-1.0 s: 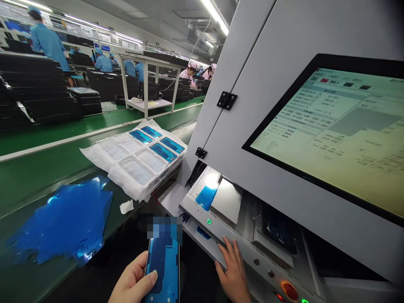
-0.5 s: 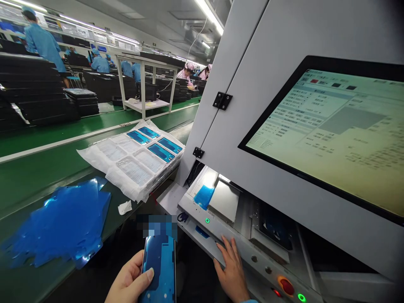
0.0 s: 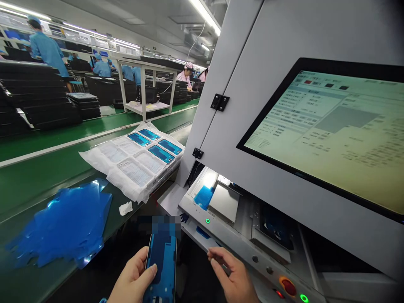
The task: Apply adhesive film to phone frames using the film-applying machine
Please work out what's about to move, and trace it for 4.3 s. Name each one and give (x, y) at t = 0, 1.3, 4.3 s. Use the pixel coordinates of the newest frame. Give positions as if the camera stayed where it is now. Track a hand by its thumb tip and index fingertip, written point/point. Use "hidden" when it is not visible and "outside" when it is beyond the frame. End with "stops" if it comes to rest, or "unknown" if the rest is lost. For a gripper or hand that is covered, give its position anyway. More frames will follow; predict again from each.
phone frame: (161, 263) (169, 263) (133, 256)
translucent blue film sheet: (162, 266) (169, 263) (185, 224)
left hand: (165, 260)/(167, 256) (172, 275)/(168, 275) (122, 272)/(123, 259)
right hand: (213, 260)/(207, 255) outside (191, 221)/(190, 226)

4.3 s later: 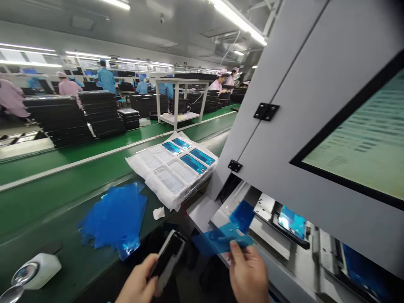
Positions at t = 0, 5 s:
left hand: (158, 272)/(158, 259) (274, 212)/(268, 207)

